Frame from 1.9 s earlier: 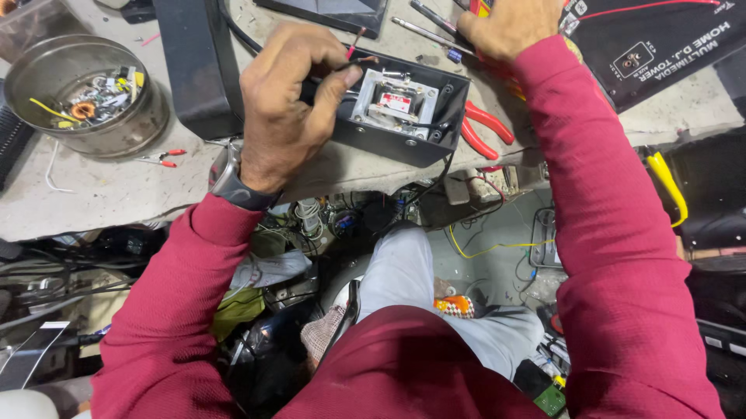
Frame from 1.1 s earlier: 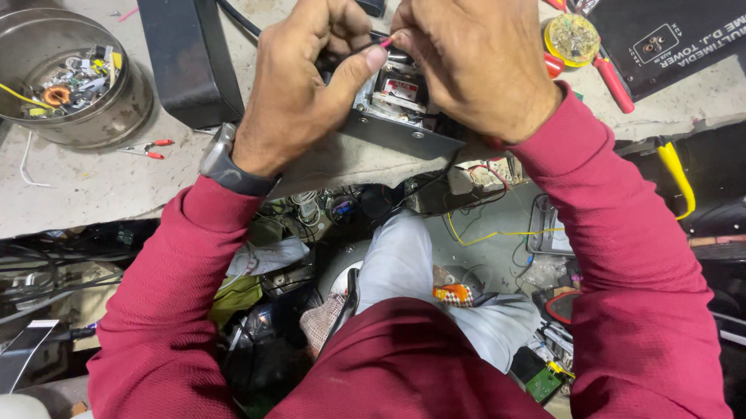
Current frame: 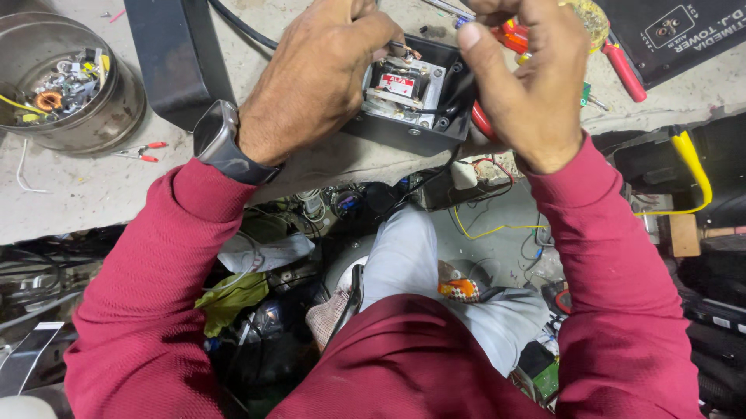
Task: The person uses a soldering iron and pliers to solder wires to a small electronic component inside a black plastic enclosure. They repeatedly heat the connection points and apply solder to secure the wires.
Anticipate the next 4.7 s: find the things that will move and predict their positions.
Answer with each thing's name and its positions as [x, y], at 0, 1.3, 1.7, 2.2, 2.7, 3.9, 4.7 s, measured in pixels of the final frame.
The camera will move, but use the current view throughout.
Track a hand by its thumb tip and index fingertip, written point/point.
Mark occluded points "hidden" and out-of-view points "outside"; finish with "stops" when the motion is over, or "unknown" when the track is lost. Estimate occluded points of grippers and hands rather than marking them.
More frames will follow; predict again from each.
red-handled long-nose pliers: [481, 119] [481, 119] [481, 119] [481, 119] [481, 119] [521, 107] [465, 104]
black power cable with stripped wire ends: [385, 44] [390, 48] [385, 54] [387, 51] [394, 55] [419, 44] [429, 41]
left hand: [372, 57]/[385, 50] [365, 62]/[383, 45] [363, 67]/[379, 54] [363, 66]/[379, 55] [377, 64]/[393, 54] [399, 67]/[425, 52] [405, 61]/[418, 65]
right hand: [470, 40]/[477, 28] [493, 84]/[504, 76] [498, 92]/[513, 83] [499, 94]/[515, 90] [501, 101]/[522, 83] [569, 149]/[542, 105] [488, 143]/[507, 91]

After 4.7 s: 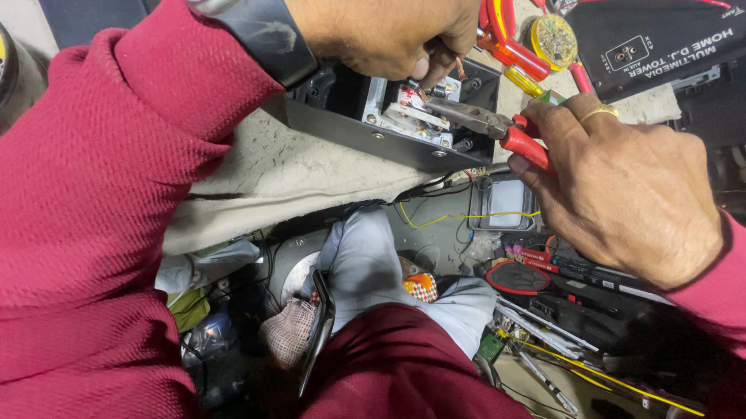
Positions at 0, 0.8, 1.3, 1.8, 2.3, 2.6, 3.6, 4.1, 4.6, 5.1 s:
red-handled long-nose pliers: [506, 130] [502, 128] [504, 133] [503, 132] [510, 135] [544, 138] [522, 138] stops
yellow tester screwdriver: [519, 78] [519, 78] [519, 78] [519, 78] [519, 78] [519, 78] [539, 41] [540, 178] [502, 166] [520, 132]
left hand: [416, 70]/[431, 76] [409, 70]/[427, 77] [421, 83]/[437, 58] [412, 75]/[439, 53] [418, 73]/[448, 50] [419, 76]/[442, 60] stops
right hand: [522, 170]/[542, 117] [517, 164]/[527, 135] [528, 154]/[553, 150] [531, 157]/[557, 145] [561, 152]/[566, 118] [573, 170]/[604, 142] [545, 72]/[555, 46] [526, 189]/[590, 177] [478, 166]/[541, 165] [501, 120]/[557, 122]

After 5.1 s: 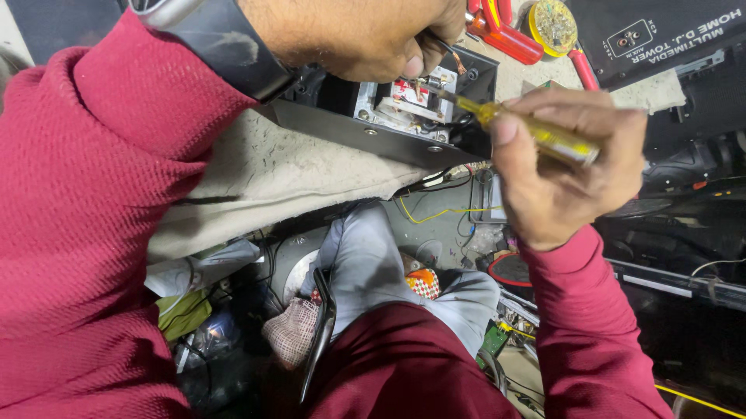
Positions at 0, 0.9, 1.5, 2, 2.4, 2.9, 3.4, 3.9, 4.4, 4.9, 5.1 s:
yellow tester screwdriver: [519, 125] [629, 73] [540, 69] hidden hidden hidden hidden hidden hidden hidden hidden
black power cable with stripped wire ends: [441, 44] [433, 41] [433, 38] [425, 29] [429, 26] [432, 22] [429, 20] [428, 18] [426, 22] [419, 28] [414, 29]
left hand: [412, 75]/[431, 49] [407, 64]/[432, 49] [409, 76]/[414, 53] [412, 68]/[420, 53] [417, 66]/[424, 40] [416, 65]/[451, 38] [413, 66]/[414, 54] [409, 76]/[411, 46] [413, 75]/[395, 24] [403, 68]/[393, 44] [400, 67]/[398, 45]
right hand: [499, 112]/[558, 113] [666, 61]/[659, 66] [530, 81]/[547, 53] [447, 90]/[457, 58] [448, 70]/[441, 63] [464, 73]/[411, 68] [458, 94]/[403, 82] [451, 86]/[410, 80] [426, 91]/[428, 83] [418, 86]/[432, 78] [420, 87]/[438, 74]

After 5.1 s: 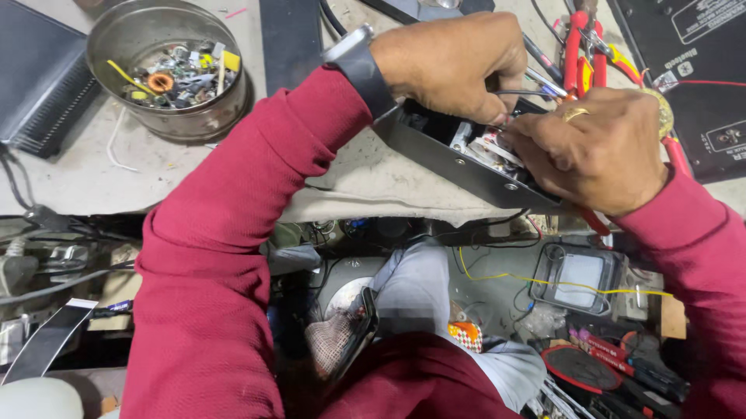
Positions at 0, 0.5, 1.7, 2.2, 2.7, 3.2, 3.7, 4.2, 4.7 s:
right hand: [508, 135]/[525, 128] [516, 119]/[530, 124] [531, 136]/[536, 128] [534, 126]/[541, 129] [533, 142]/[542, 118] [543, 139]/[546, 137] [549, 139]/[557, 126] [541, 126]/[545, 127] [530, 142]/[536, 136]

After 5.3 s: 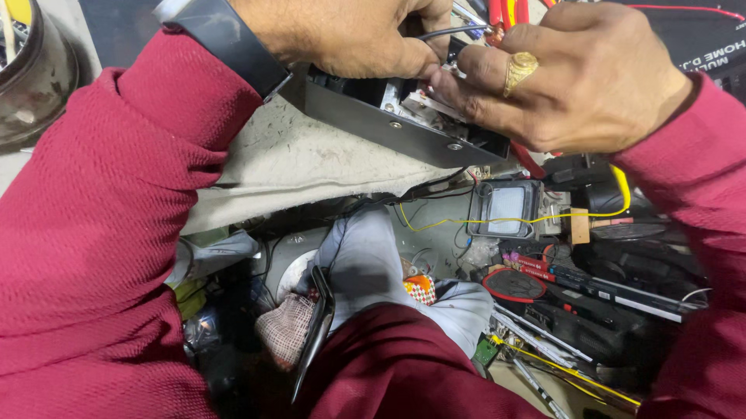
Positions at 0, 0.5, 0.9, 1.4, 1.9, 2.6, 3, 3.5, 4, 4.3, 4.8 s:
black power cable with stripped wire ends: [441, 33] [438, 31] [440, 28] [445, 28] [442, 27] [441, 29] [436, 30] [444, 39] [444, 45] [444, 47] [443, 52]
left hand: [429, 75]/[420, 60] [432, 76]/[449, 65] [435, 73]/[436, 63] [444, 72]/[451, 60] [434, 67]/[458, 47] [430, 77]/[438, 62] [435, 78]/[438, 59] [421, 83]/[415, 60] [420, 87]/[415, 60] [421, 90]/[416, 52] [420, 93]/[421, 73]
right hand: [495, 100]/[437, 82] [508, 84]/[461, 56] [508, 79]/[448, 61] [513, 82]/[456, 73] [490, 82]/[439, 68] [474, 79]/[464, 72] [454, 77]/[466, 58] [466, 47]/[478, 58] [474, 124]/[469, 88] [450, 145]/[454, 79] [444, 157]/[449, 79]

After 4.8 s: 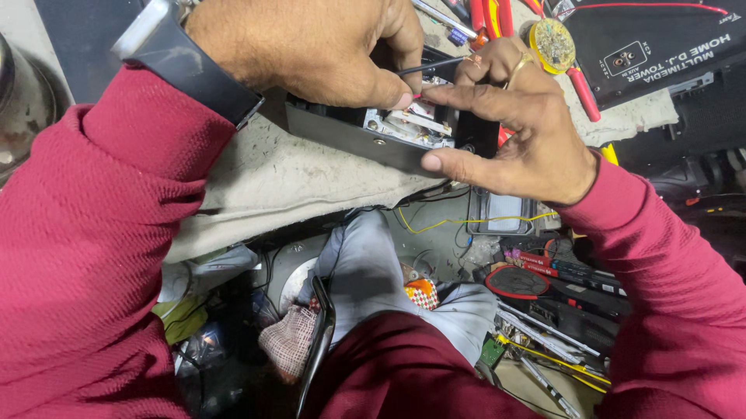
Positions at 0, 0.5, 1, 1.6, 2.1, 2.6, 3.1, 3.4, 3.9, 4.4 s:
yellow tester screwdriver: hidden [551, 79] [516, 80] [516, 97] [469, 99] [470, 96] [536, 105] [490, 108] [483, 97] [498, 80]
black power cable with stripped wire ends: [422, 68] [421, 70] [422, 70] [425, 71] [425, 77] [424, 81] [421, 83] [426, 74] stops
right hand: [431, 171]/[430, 95] [562, 89]/[564, 77] [521, 88]/[530, 76] [534, 104]/[528, 80] [496, 119]/[471, 89] [490, 114]/[467, 86] [519, 108]/[527, 83] [488, 123]/[499, 98] [491, 109]/[495, 88] [503, 96]/[512, 80]

